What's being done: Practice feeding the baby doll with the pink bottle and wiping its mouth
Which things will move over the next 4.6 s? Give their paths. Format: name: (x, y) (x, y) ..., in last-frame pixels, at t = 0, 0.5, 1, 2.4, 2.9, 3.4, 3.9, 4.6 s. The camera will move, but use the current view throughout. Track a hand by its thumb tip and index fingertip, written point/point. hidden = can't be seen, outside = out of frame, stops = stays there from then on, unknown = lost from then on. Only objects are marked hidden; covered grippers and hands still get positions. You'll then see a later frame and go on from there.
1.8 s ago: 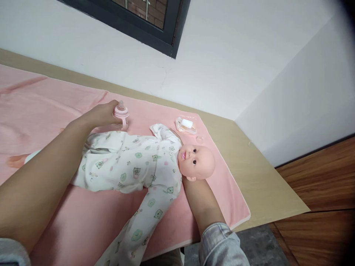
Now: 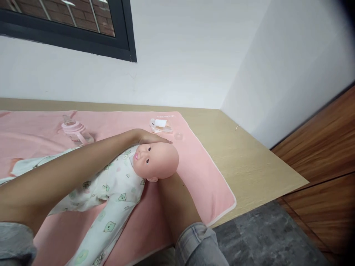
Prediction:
baby doll in white printed pajamas: (105, 181) (109, 181) (114, 179) (61, 187) stops
white wipe: (160, 123) (160, 123) (160, 123) (148, 147) (145, 144) (145, 132) (143, 152) (153, 166)
left hand: (170, 145)/(164, 153) (174, 146)/(165, 150) (175, 144)/(172, 153) (123, 148)/(129, 141) (116, 149)/(125, 148) (114, 131)/(119, 129) (127, 148)/(127, 151) (140, 164)/(141, 165)

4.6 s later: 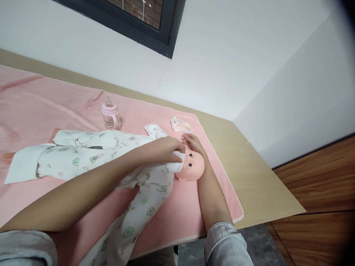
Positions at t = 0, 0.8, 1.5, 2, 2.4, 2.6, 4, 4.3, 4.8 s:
white wipe: (176, 163) (174, 158) (177, 152) (179, 150) (183, 154) (183, 154) (178, 159) (177, 158) (176, 153)
left hand: (177, 159)/(177, 161) (173, 155)/(172, 157) (177, 152)/(181, 152) (179, 149)/(184, 152) (180, 153)/(186, 157) (181, 153)/(186, 157) (178, 158)/(178, 161) (177, 156)/(177, 159) (176, 152)/(174, 156)

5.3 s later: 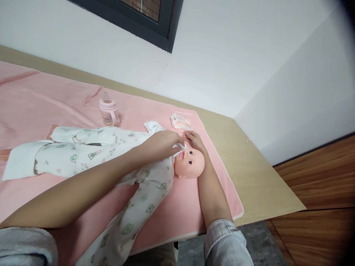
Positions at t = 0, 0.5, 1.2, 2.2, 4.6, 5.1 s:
white wipe: (179, 149) (182, 152) (182, 152) (166, 130) (181, 121) (181, 121)
left hand: (179, 148)/(181, 150) (181, 150)/(187, 153) (180, 148)/(185, 152) (159, 120)/(165, 115) (113, 115)/(105, 102) (108, 114)/(106, 102)
right hand: (186, 133)/(185, 132) (186, 133)/(185, 132) (186, 133)/(185, 132) (178, 131)/(168, 132) (175, 152)/(174, 145) unknown

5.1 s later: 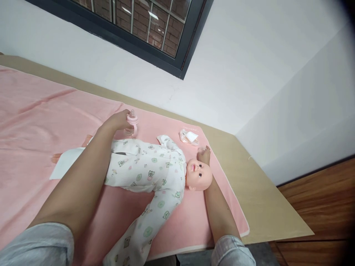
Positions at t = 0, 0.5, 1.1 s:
pink baby bottle: (131, 124) (146, 114) (186, 135)
clear bottle cap: (203, 151) (205, 152) (209, 128)
left hand: (132, 127)/(131, 118) (150, 117)/(148, 104) (183, 143)/(188, 123)

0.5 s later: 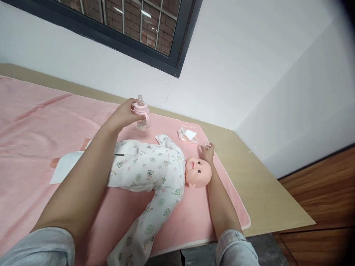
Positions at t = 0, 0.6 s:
pink baby bottle: (141, 115) (182, 133)
clear bottle cap: (204, 149) (204, 124)
left hand: (146, 117)/(143, 104) (180, 141)/(184, 120)
right hand: (202, 145)/(209, 142) (200, 133)/(210, 115)

